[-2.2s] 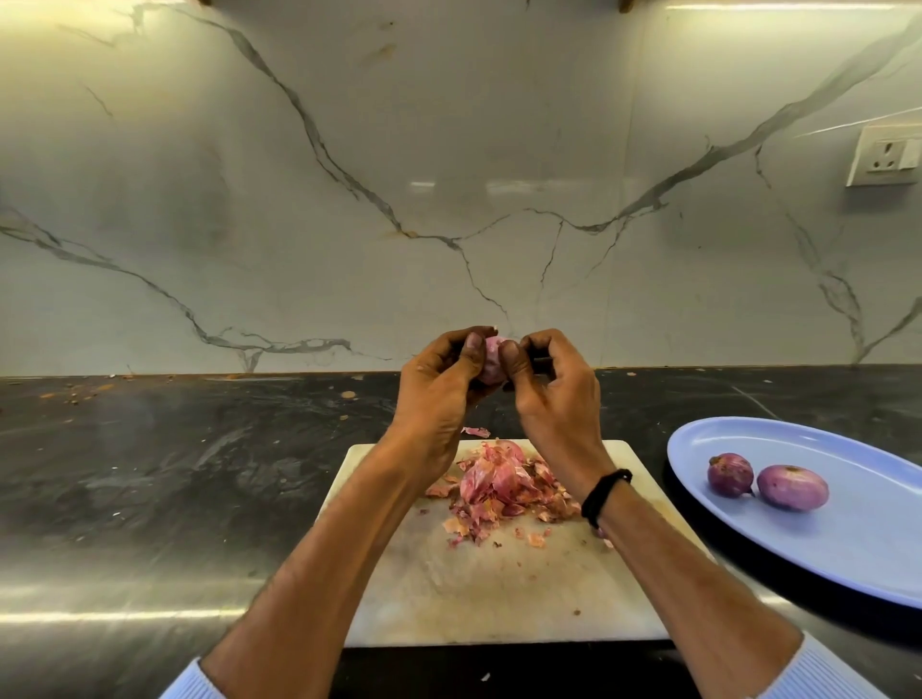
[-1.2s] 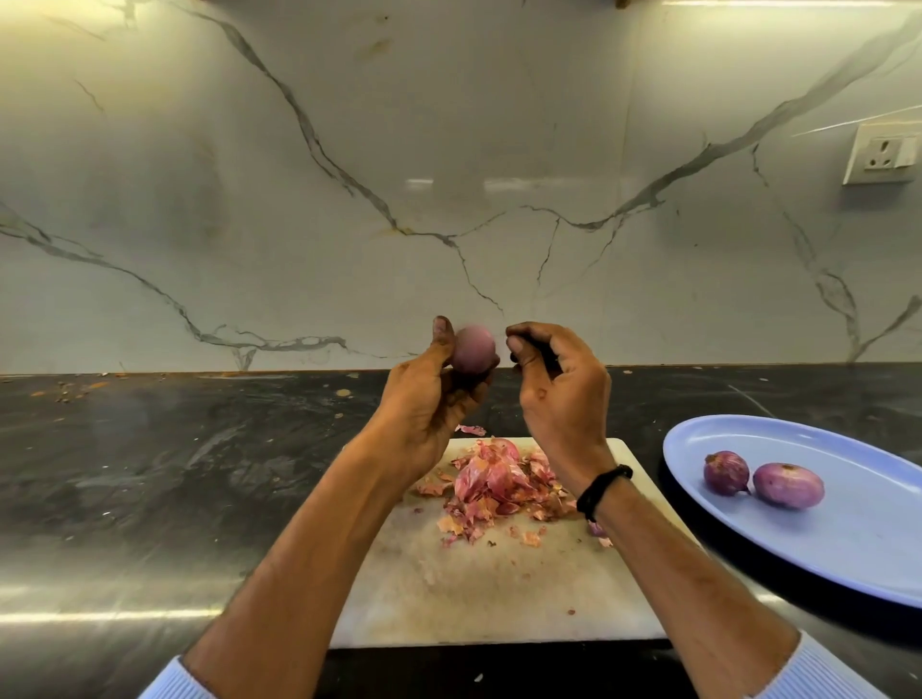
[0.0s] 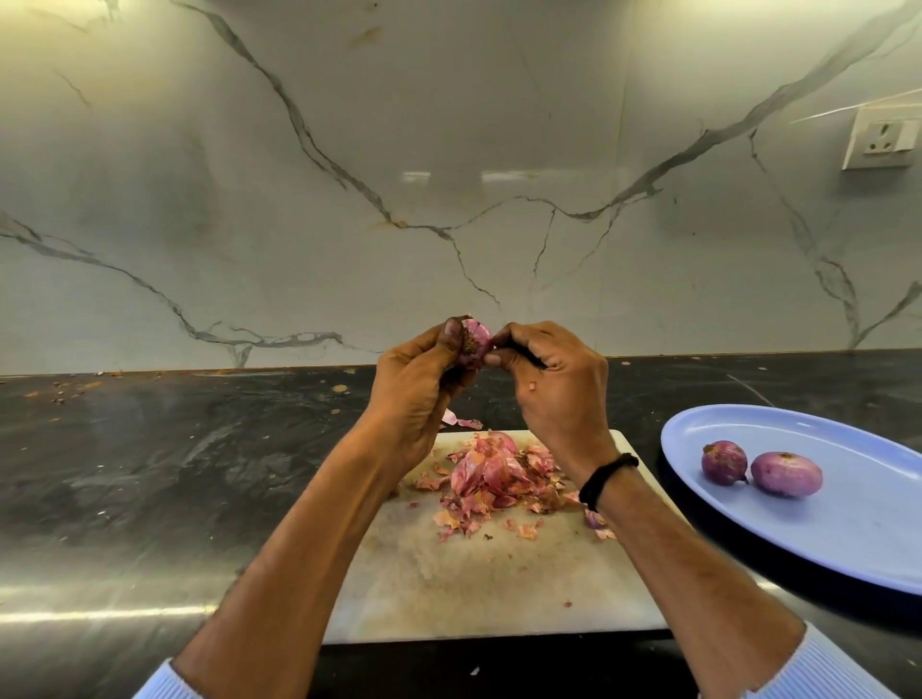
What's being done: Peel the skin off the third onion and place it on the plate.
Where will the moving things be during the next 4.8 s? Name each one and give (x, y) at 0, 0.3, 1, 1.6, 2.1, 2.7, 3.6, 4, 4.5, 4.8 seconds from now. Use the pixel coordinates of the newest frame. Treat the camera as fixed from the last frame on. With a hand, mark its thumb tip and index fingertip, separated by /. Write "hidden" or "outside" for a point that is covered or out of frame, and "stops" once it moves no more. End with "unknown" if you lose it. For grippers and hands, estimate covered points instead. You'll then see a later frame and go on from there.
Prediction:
pale purple onion: (471, 342) (474, 344) (461, 346) (477, 347) (469, 341) (453, 335) (466, 341) stops
left hand: (456, 329)/(476, 331) (459, 332)/(473, 326) (437, 338)/(459, 337) (458, 338)/(476, 326) (454, 334)/(461, 326) (431, 335)/(451, 325) (438, 321)/(470, 331) (460, 320)/(480, 326) (450, 316)/(479, 335) (452, 322)/(476, 334)
right hand: (498, 351)/(499, 333) (502, 353)/(497, 337) (513, 346)/(511, 328) (508, 342)/(506, 335) (500, 361)/(489, 356) (501, 344)/(521, 347) (477, 357)/(490, 331) (493, 352)/(497, 330) (480, 354)/(491, 330) (485, 358)/(496, 331)

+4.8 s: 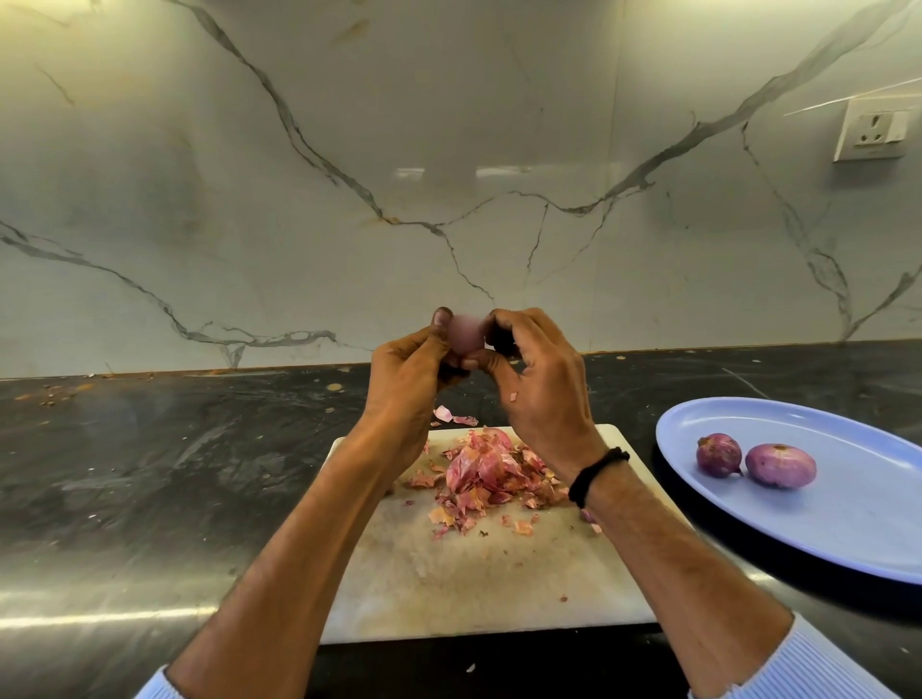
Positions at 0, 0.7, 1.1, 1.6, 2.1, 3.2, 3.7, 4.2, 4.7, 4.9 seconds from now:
left hand: (444, 318)/(469, 330) (432, 313)/(460, 333) (454, 317)/(479, 334) (430, 310)/(455, 334) (420, 308)/(446, 320) (422, 305)/(454, 328) (434, 310)/(453, 320) (442, 332)/(446, 311) (461, 339)/(455, 313) (474, 338)/(458, 316)
right hand: (478, 354)/(488, 327) (488, 336)/(493, 316) (502, 336)/(497, 330) (496, 358)/(486, 352) (488, 343)/(487, 331) (507, 352)/(499, 343) (492, 334)/(510, 342) (485, 342)/(492, 321) (497, 338)/(501, 329) (501, 343)/(501, 333)

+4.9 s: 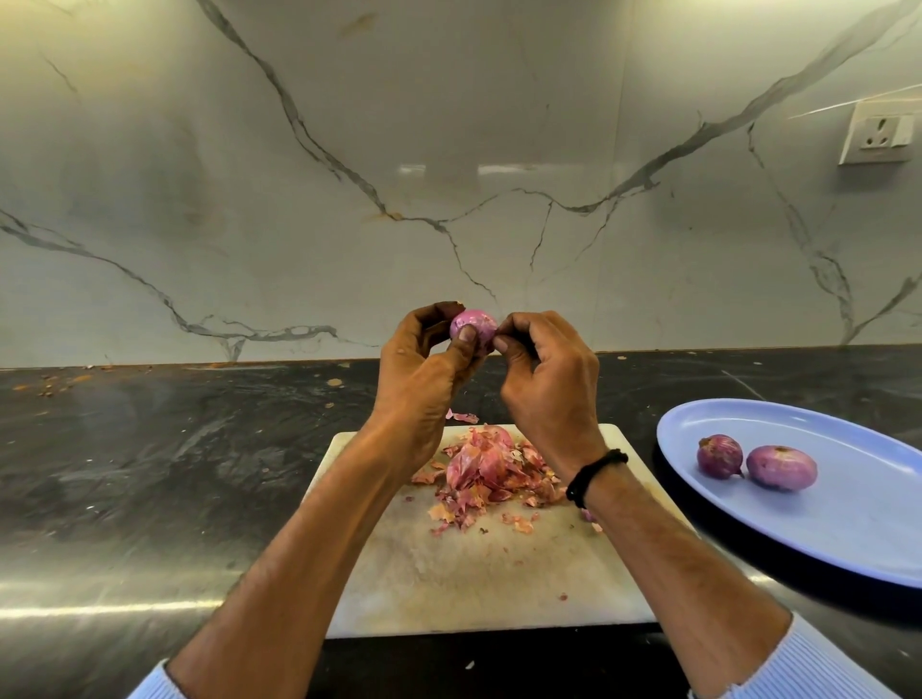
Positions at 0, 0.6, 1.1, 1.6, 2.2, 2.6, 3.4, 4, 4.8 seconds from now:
pale purple onion: (474, 330) (464, 328) (470, 330) (467, 329) (474, 335) (464, 337) (448, 354) (494, 350) (785, 446)
left hand: (477, 334)/(461, 312) (458, 325)/(450, 310) (470, 335)/(456, 315) (457, 324)/(451, 315) (462, 323)/(458, 319) (441, 313)/(460, 328) (432, 310)/(440, 357) (380, 303)/(447, 351) (512, 360)/(496, 361)
right hand: (504, 341)/(504, 331) (495, 337)/(505, 327) (497, 336)/(500, 326) (503, 347)/(501, 339) (494, 329)/(501, 322) (520, 329)/(527, 313) (469, 349)/(479, 326) (510, 339)/(492, 345) (805, 432)/(799, 430)

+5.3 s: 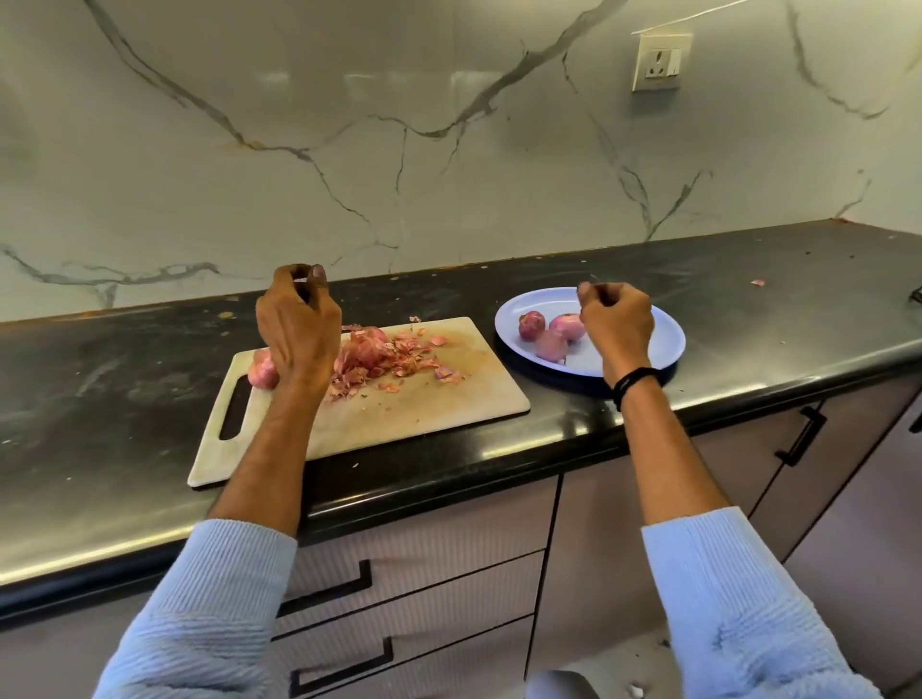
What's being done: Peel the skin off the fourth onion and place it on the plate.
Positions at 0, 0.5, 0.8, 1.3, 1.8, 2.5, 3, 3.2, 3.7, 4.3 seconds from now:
pinkish-red onion: (267, 369) (284, 335) (295, 314) (313, 278) (331, 260) (336, 260) (334, 259) (331, 259) (326, 260) (326, 266)
left hand: (316, 267)/(305, 270) (294, 341)/(251, 364) (293, 330)/(267, 361) (296, 252)/(321, 277) (322, 259)/(327, 247) (317, 261)/(342, 256) (324, 255)/(331, 246) (330, 268)/(325, 240) (325, 279)/(322, 229) (326, 284)/(324, 230)
right hand: (582, 284)/(585, 295) (462, 284)/(472, 291) (406, 304)/(391, 304) (363, 278)/(359, 260) (344, 270)/(350, 249) (358, 265)/(359, 268) (386, 275)/(369, 247) (363, 259)/(357, 251) (325, 287)/(339, 244) (322, 295)/(338, 254)

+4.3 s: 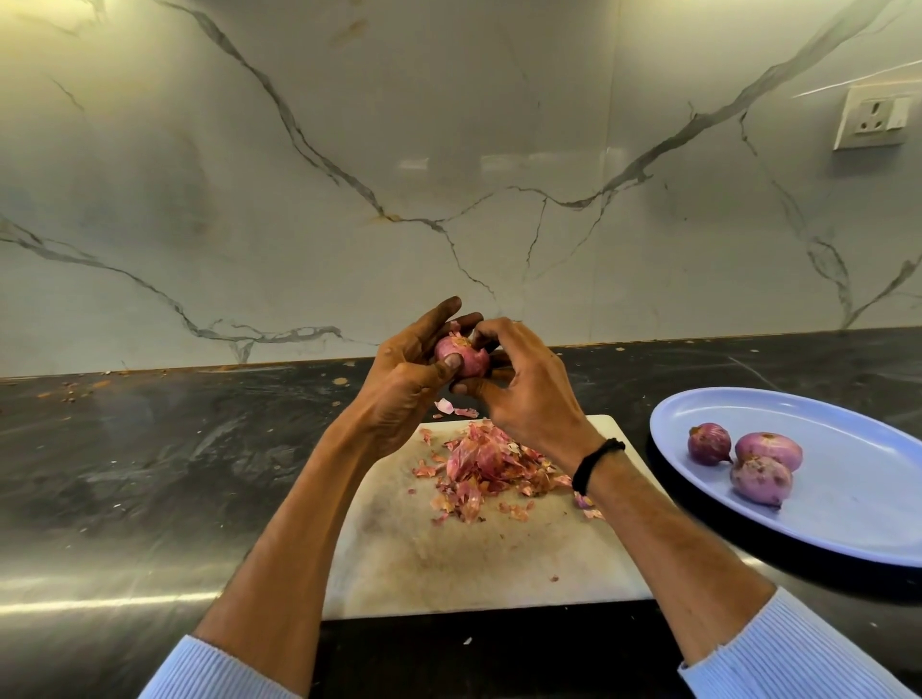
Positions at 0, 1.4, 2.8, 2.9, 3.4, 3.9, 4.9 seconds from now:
pinkish-red onion: (461, 356) (458, 354) (471, 351) (465, 346) (468, 338) (461, 348) (471, 342)
left hand: (454, 372)/(459, 308) (449, 376)/(453, 307) (465, 359)/(460, 305) (450, 356)/(452, 303) (466, 347)/(457, 309) (429, 333)/(447, 318) (418, 345)/(432, 322)
right hand: (448, 386)/(472, 338) (452, 381)/(466, 332) (502, 346)/(499, 334) (499, 352)/(497, 327) (479, 344)/(478, 331) (476, 350)/(472, 335) (475, 359)/(477, 326)

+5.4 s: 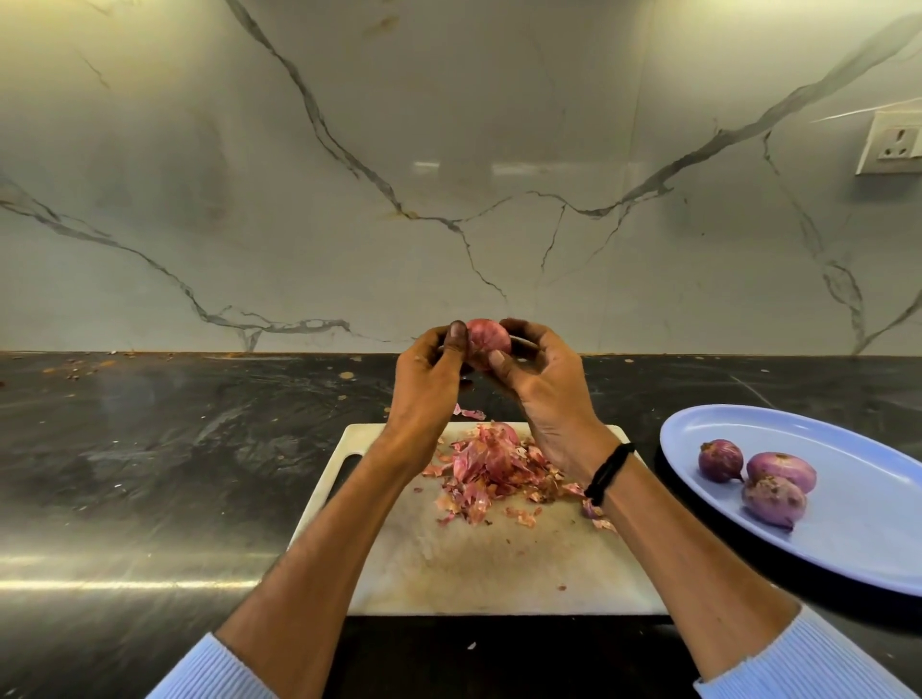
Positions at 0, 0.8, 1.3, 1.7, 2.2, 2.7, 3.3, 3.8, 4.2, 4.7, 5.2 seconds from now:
pinkish-red onion: (486, 343) (469, 344) (485, 346) (500, 357) (484, 341) (501, 355) (501, 358) (484, 361) (482, 353) (469, 358) (460, 364)
left hand: (457, 325)/(476, 327) (462, 346)/(467, 314) (495, 358)/(486, 308) (504, 373)/(503, 323) (483, 355)/(484, 310) (502, 373)/(500, 322) (455, 383)/(473, 336) (479, 355)/(479, 336) (479, 346)/(471, 313) (487, 336)/(478, 352) (436, 327)/(465, 375)
right hand: (488, 355)/(501, 327) (490, 347)/(496, 333) (506, 348)/(510, 339) (536, 360)/(525, 347) (516, 335)/(512, 318) (529, 334)/(530, 341) (547, 356)/(546, 350) (524, 328)/(526, 340) (501, 321)/(494, 360) (499, 342)/(484, 374) (494, 342)/(493, 374)

